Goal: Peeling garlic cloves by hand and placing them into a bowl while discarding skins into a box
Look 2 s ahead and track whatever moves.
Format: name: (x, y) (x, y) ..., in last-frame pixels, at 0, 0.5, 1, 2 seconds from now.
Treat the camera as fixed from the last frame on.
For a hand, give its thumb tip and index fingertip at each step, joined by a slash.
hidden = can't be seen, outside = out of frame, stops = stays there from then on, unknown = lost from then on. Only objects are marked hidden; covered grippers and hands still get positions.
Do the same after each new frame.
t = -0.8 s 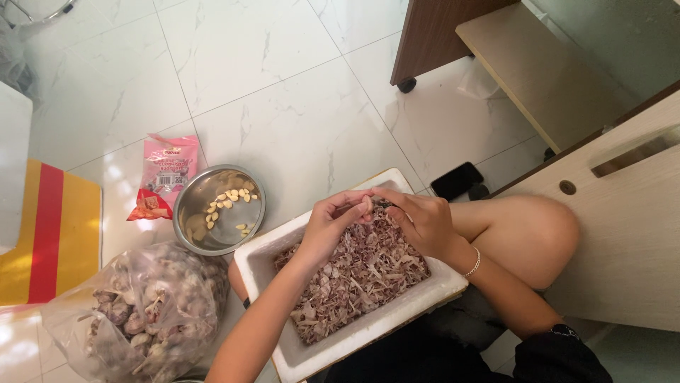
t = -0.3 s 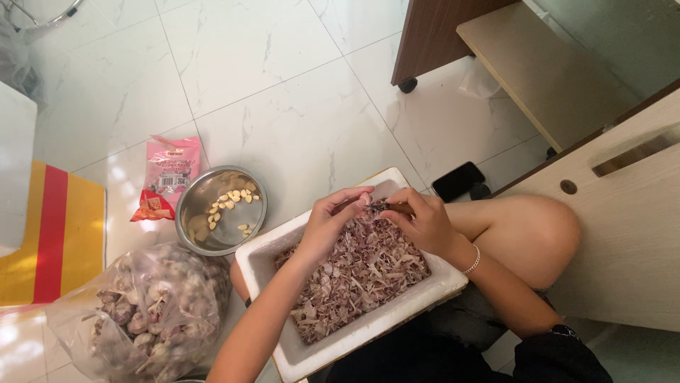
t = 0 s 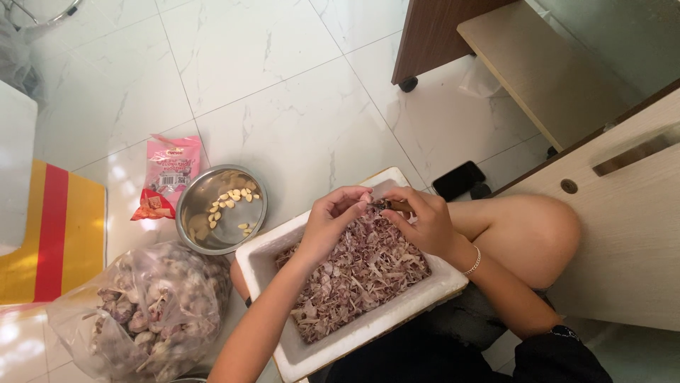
left hand: (367, 204)/(370, 188) (372, 212)/(369, 197) (374, 210)/(365, 205) (365, 207)/(366, 197)
right hand: (382, 208)/(384, 193) (387, 206)/(372, 195) (386, 208)/(371, 199) (388, 212)/(373, 201)

